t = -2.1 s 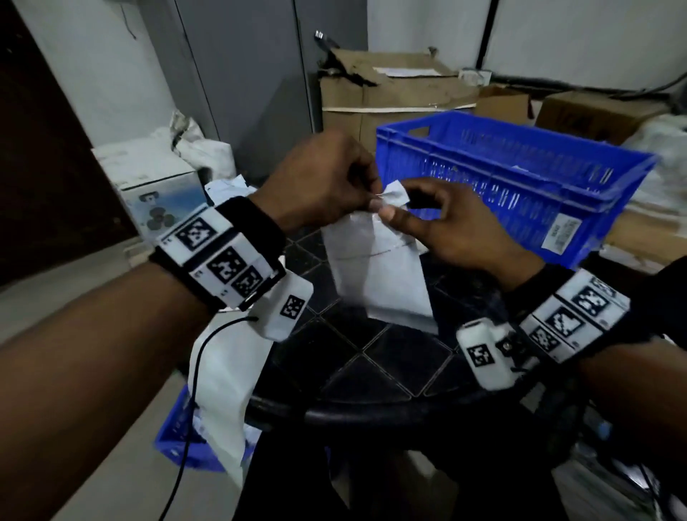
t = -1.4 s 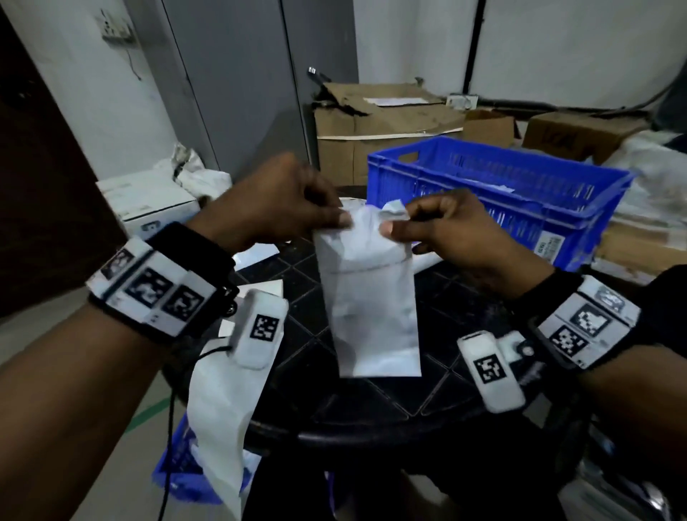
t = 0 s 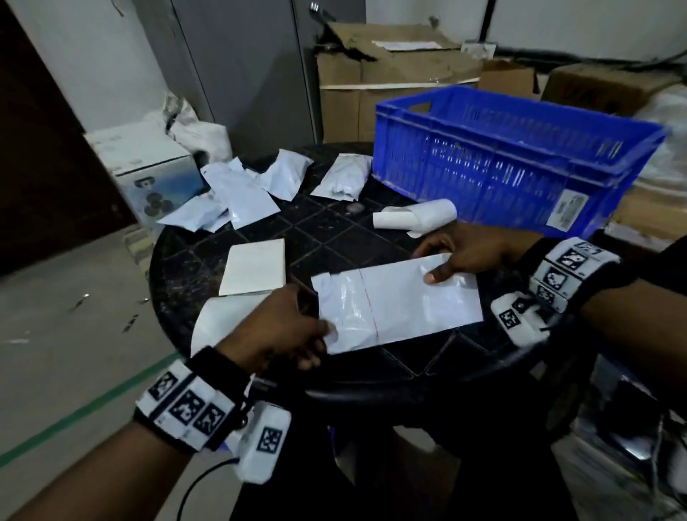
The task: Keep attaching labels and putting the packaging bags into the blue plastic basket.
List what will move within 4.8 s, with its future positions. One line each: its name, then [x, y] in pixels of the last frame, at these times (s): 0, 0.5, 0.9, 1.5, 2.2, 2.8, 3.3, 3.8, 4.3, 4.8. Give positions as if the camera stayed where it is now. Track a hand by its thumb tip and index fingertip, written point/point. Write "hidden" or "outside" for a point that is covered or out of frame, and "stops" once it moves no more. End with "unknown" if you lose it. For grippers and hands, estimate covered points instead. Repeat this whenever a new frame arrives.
white barcode label: hidden hidden hidden hidden hidden [257, 281] [251, 322] [249, 325] [245, 338] [256, 346]
folded strip of label backing paper: [245, 293] [245, 293] [245, 293] [245, 293] [245, 293] [240, 307] [250, 295] [252, 296] [245, 312] [251, 324]
left hand: [332, 328]/[323, 317] [358, 353]/[358, 301] [366, 351]/[359, 299] [409, 343]/[397, 291] [356, 279]/[356, 250] [236, 276]/[258, 260] [246, 213]/[268, 214] [262, 277]/[276, 253] [268, 377]/[277, 352] [274, 362]/[283, 353]
right hand: [426, 281]/[417, 266] [348, 367]/[354, 305] [399, 354]/[398, 297] [418, 335]/[415, 290] [396, 306]/[393, 261] [297, 287]/[297, 265] [282, 293]/[296, 249] [298, 305]/[306, 287] [287, 354]/[295, 345] [274, 378]/[281, 334]

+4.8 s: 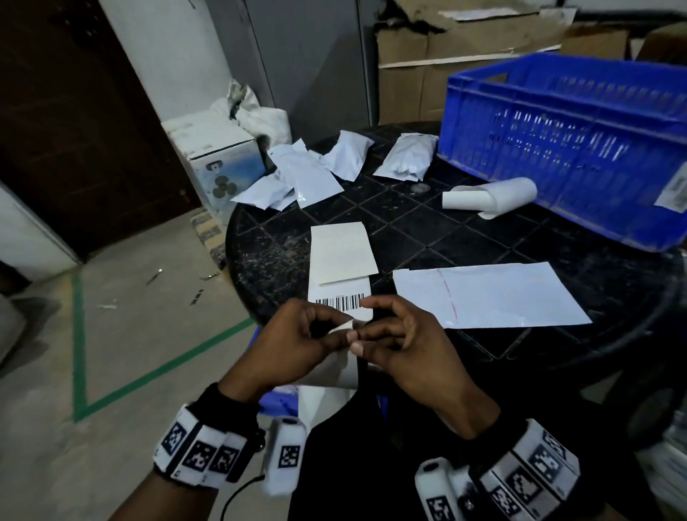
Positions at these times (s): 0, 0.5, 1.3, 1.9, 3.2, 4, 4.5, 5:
white barcode label: [338, 314] [342, 318] [344, 323] [345, 314] [345, 323] [332, 317] [310, 299] [297, 257]
folded strip of label backing paper: [340, 290] [343, 299] [344, 302] [344, 292] [343, 300] [335, 306] [333, 323] [309, 305]
left hand: [352, 332]/[361, 324] [361, 323]/[364, 329] [363, 350]/[370, 343] [361, 343]/[364, 303] [362, 345]/[358, 318] [321, 314]/[325, 294] [288, 271]/[287, 254] [297, 222]/[302, 207]
right hand: [354, 347]/[360, 305] [372, 354]/[377, 303] [381, 362]/[377, 292] [367, 339]/[385, 296] [374, 357]/[388, 281] [338, 338]/[335, 320] [337, 391]/[344, 366] [307, 326]/[334, 307]

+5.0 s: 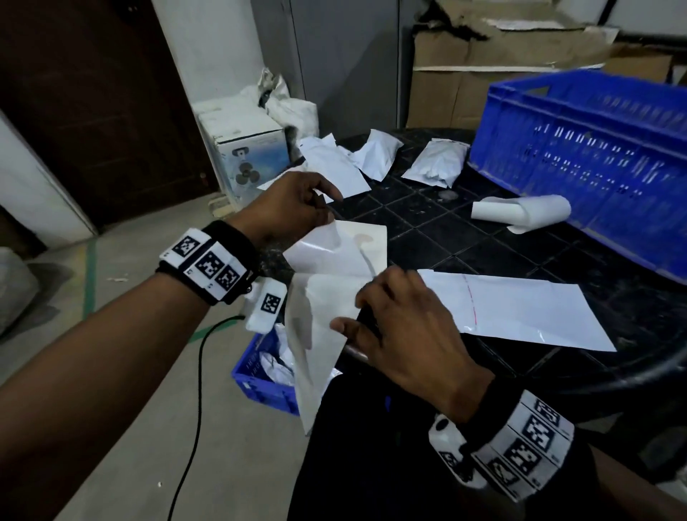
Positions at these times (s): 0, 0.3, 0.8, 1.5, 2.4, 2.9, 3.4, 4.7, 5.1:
white barcode label: [327, 251] [326, 281] [312, 244] [433, 260] [595, 292] [555, 266] [528, 273] [508, 299] [505, 299]
folded strip of label backing paper: [333, 301] [333, 315] [342, 285] stops
left hand: [330, 216]/[337, 202] [331, 245]/[343, 223] [299, 192]/[310, 177] [434, 182]/[483, 160] [494, 237]/[507, 206] [506, 267]/[501, 266] [487, 272]/[482, 272] [480, 314]/[467, 290] [484, 323]/[470, 288]
right hand: [336, 321]/[361, 306] [317, 362]/[333, 308] [320, 378]/[332, 324] [586, 152]/[536, 189] [616, 233]/[598, 224] [570, 220]/[568, 218] [560, 250]/[582, 226] [533, 318]/[547, 285] [532, 319]/[547, 288]

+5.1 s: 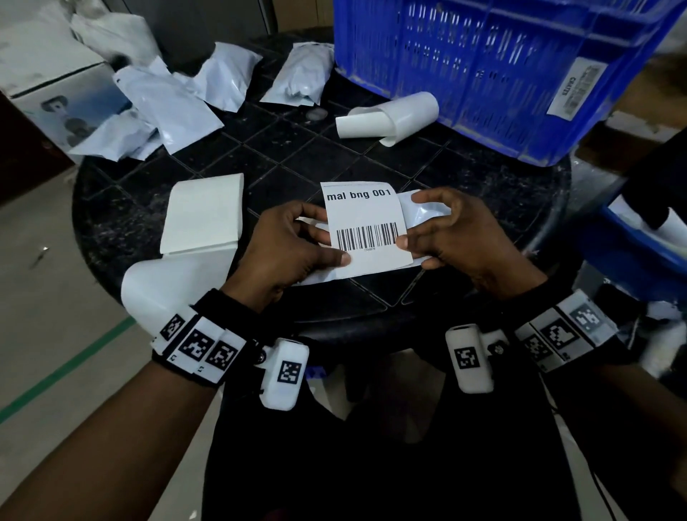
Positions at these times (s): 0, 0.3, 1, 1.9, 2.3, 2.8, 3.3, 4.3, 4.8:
white plastic packaging bag: [372, 240] [372, 240] [372, 240] [383, 240] [375, 236] [375, 236] [375, 236] [382, 239] [365, 207]
white barcode label: [365, 229] [365, 229] [364, 233] [365, 236] [355, 230] [355, 230] [355, 230] [358, 227] [353, 192]
left hand: [350, 261]/[331, 225] [353, 268]/[328, 209] [353, 274]/[323, 200] [320, 223]/[302, 204] [348, 290]/[361, 240] [371, 319]/[349, 252] [366, 318]/[352, 236] [332, 245]/[307, 237] [305, 217]/[306, 204]
right hand: [399, 242]/[413, 204] [397, 243]/[413, 203] [396, 270]/[415, 191] [334, 322]/[357, 235] [335, 345]/[349, 240] [377, 334]/[399, 243] [363, 316]/[361, 233] [352, 269]/[344, 215] [394, 170]/[396, 102]

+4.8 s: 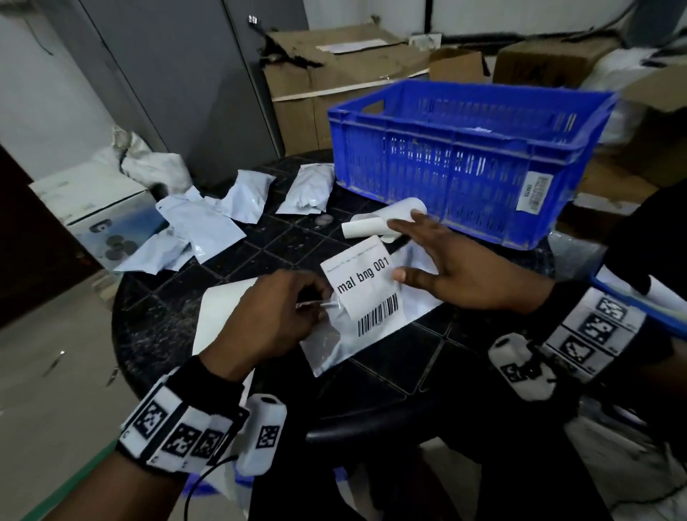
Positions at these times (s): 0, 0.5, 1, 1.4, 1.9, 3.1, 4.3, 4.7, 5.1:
white plastic packaging bag: [376, 304] [371, 318] [381, 330] [397, 378] [396, 370] [396, 370] [394, 377] [390, 385] [377, 369]
white barcode label: [365, 293] [370, 301] [364, 312] [386, 367] [380, 363] [380, 363] [380, 368] [377, 368] [364, 349]
left hand: [324, 317]/[325, 306] [291, 285]/[293, 302] [330, 320]/[294, 279] [411, 400]/[377, 310] [394, 448]/[371, 353] [408, 438]/[347, 333] [345, 354]/[327, 342] [331, 348]/[326, 311] [310, 332]/[297, 286]
right hand: [397, 273]/[392, 219] [406, 283]/[399, 231] [416, 292]/[404, 271] [418, 348]/[407, 318] [390, 447]/[399, 362] [379, 414]/[417, 339] [411, 326]/[402, 308] [389, 320]/[387, 295] [388, 321]/[382, 254]

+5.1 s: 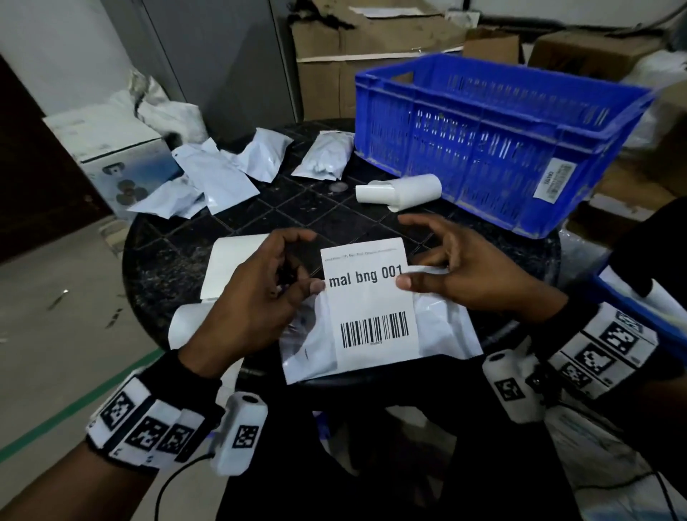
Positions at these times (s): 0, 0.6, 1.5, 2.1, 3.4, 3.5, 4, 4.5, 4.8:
white plastic packaging bag: [379, 325] [384, 301] [367, 317] [371, 321] [374, 320] [374, 320] [373, 315] stops
white barcode label: [369, 305] [358, 277] [370, 367] [375, 372] [376, 348] [376, 346] [374, 339] [372, 340] [379, 338]
left hand: [320, 282]/[313, 237] [367, 278]/[334, 203] [326, 373]/[345, 357] [350, 389]/[352, 362] [350, 341]/[333, 357] [351, 338]/[338, 351] [349, 329]/[335, 335] [344, 334]/[344, 324] [356, 343]/[348, 324]
right hand: [396, 282]/[397, 218] [387, 283]/[388, 226] [404, 355]/[388, 342] [412, 360]/[394, 324] [407, 356]/[417, 361] [402, 346]/[414, 356] [391, 325]/[409, 338] [393, 326]/[416, 337] [406, 321]/[416, 328]

